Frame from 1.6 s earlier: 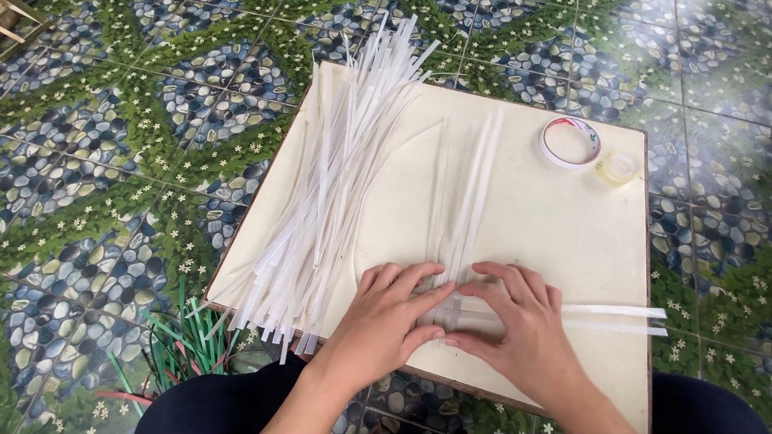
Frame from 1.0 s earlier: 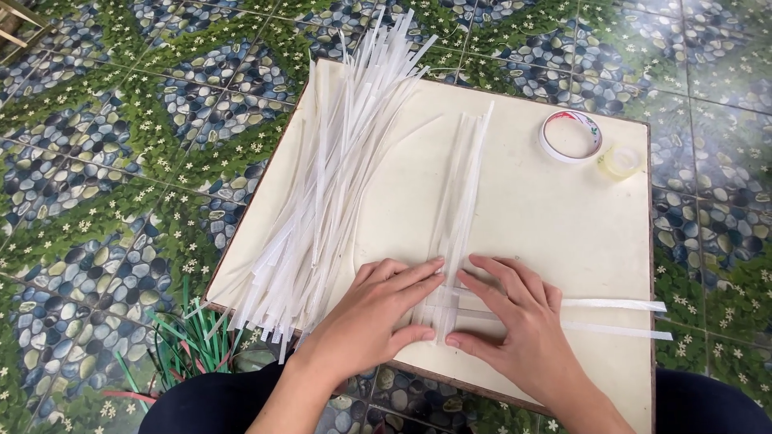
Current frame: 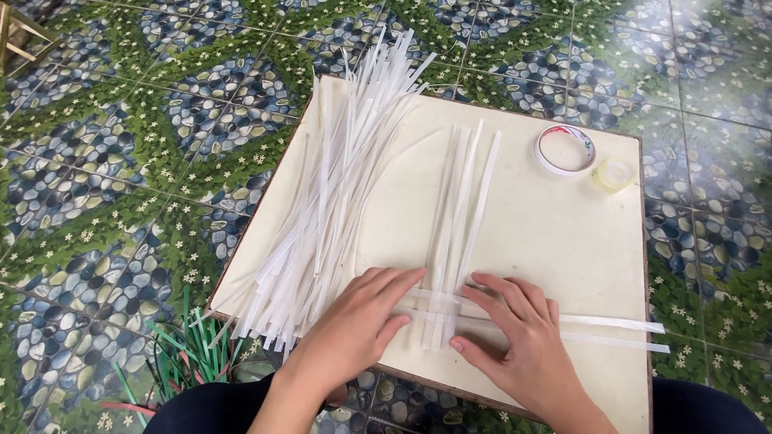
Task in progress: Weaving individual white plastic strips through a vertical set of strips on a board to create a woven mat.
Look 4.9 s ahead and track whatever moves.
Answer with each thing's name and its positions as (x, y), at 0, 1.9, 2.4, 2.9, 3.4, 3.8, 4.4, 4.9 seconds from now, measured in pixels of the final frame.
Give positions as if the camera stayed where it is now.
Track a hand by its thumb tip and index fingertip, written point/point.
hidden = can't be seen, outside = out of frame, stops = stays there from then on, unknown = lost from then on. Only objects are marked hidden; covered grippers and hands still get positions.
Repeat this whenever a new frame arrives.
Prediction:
white plastic strip: (537, 332) (538, 338) (538, 338) (538, 338) (542, 346) stops
left hand: (409, 318)/(427, 272) (446, 341)/(455, 290) (445, 342)/(452, 293) (444, 339)/(452, 293) (442, 343)/(447, 284) (445, 361)/(445, 285) (454, 362)/(447, 286) (450, 369)/(443, 276)

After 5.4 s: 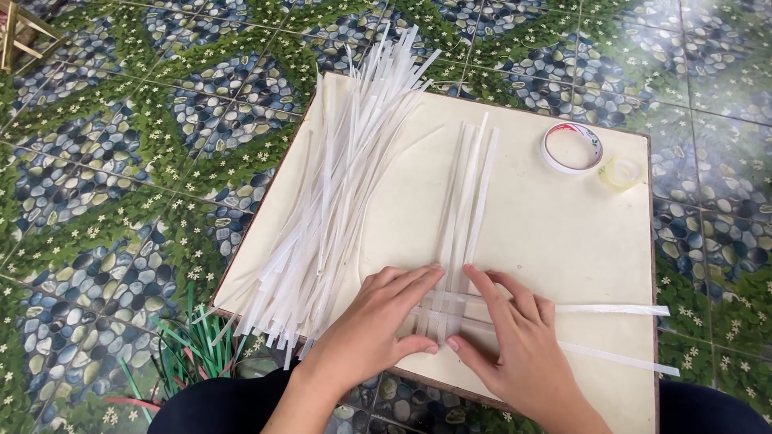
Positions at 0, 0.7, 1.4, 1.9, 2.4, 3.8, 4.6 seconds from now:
white plastic strip: (543, 307) (542, 306) (550, 322) (546, 319) (555, 324) (537, 319) (537, 319)
white plastic strip: (546, 342) (545, 343) (550, 349) (547, 345) (556, 346) (529, 336) (529, 336)
left hand: (436, 351)/(441, 268) (410, 306)/(422, 280) (404, 309)/(427, 293) (409, 312)/(425, 299) (417, 292)/(421, 287) (284, 236)/(278, 245) (328, 249)/(318, 259)
right hand: (451, 340)/(467, 272) (467, 325)/(477, 266) (468, 330)/(479, 285) (461, 328)/(467, 295) (492, 326)/(490, 299) (543, 326)/(542, 312) (551, 322)/(549, 310)

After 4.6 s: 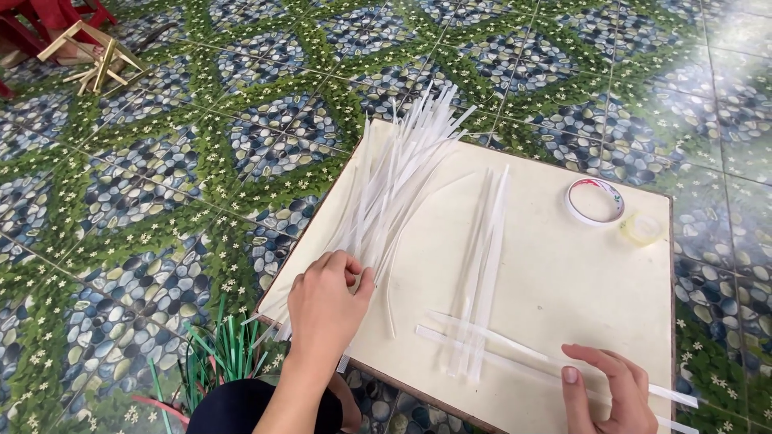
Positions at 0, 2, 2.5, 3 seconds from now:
white plastic strip: hidden hidden (733, 272) (700, 234)
white plastic strip: hidden (363, 210) (516, 161) (623, 227)
left hand: (365, 274)/(355, 282) (343, 247)/(337, 259) (433, 346)/(434, 362) (478, 382)/(493, 410)

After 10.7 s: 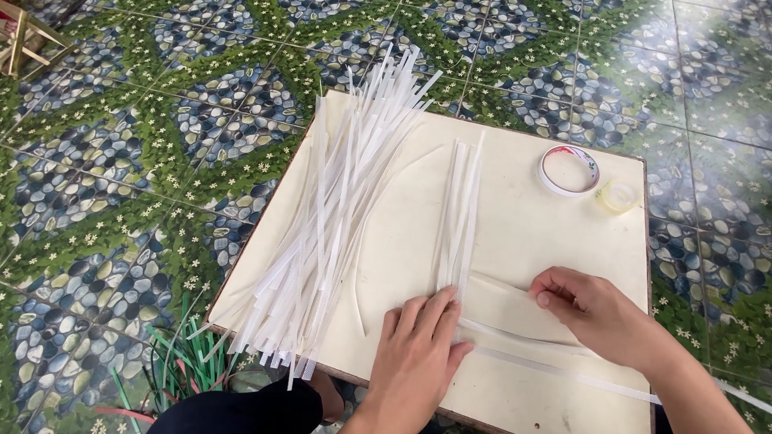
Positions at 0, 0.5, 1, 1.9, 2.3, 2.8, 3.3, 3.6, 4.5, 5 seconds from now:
white plastic strip: (621, 332) (624, 329) (620, 327) (618, 324) (614, 320) (611, 312) (596, 300) (594, 290) (563, 314) (544, 322)
right hand: (543, 295)/(540, 310) (543, 289)/(539, 305) (518, 285)/(516, 299) (515, 274)/(512, 291) (520, 272)/(512, 284) (507, 270)/(502, 284) (505, 265)/(507, 282) (501, 256)/(503, 269) (506, 304)/(498, 296) (498, 311)/(484, 303)

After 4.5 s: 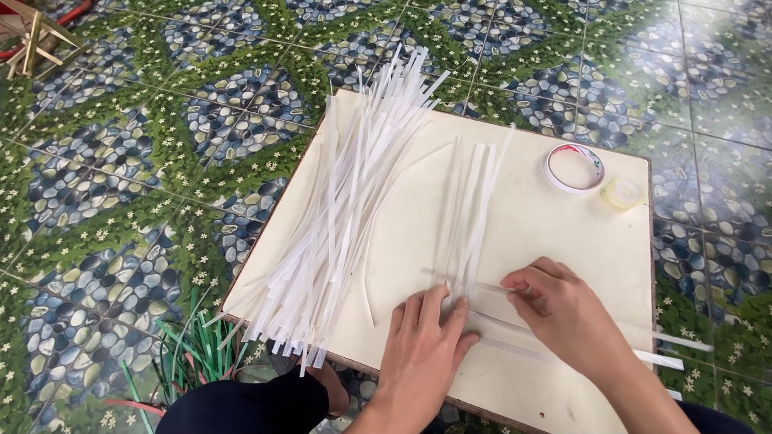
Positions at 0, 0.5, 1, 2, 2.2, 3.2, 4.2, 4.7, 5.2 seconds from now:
set of white plastic strips: (462, 251) (462, 251) (462, 251) (462, 251) (462, 251) (480, 261) stops
white plastic strip: (537, 335) (537, 335) (548, 338) stops
white plastic strip: (567, 307) (549, 315) (550, 314) (558, 316) stops
left hand: (475, 334)/(462, 302) (478, 336)/(463, 301) (418, 307)/(410, 250) (420, 304)/(412, 250) (418, 304)/(415, 251) (425, 331)/(443, 272) (436, 337)/(454, 282) (442, 380)/(456, 326) (447, 374)/(453, 333)
right hand: (511, 297)/(504, 290) (503, 303)/(490, 296) (495, 331)/(489, 294) (495, 324)/(489, 298) (493, 324)/(489, 298) (472, 348)/(491, 306) (466, 357)/(475, 297) (467, 351)/(474, 297) (467, 351)/(475, 297)

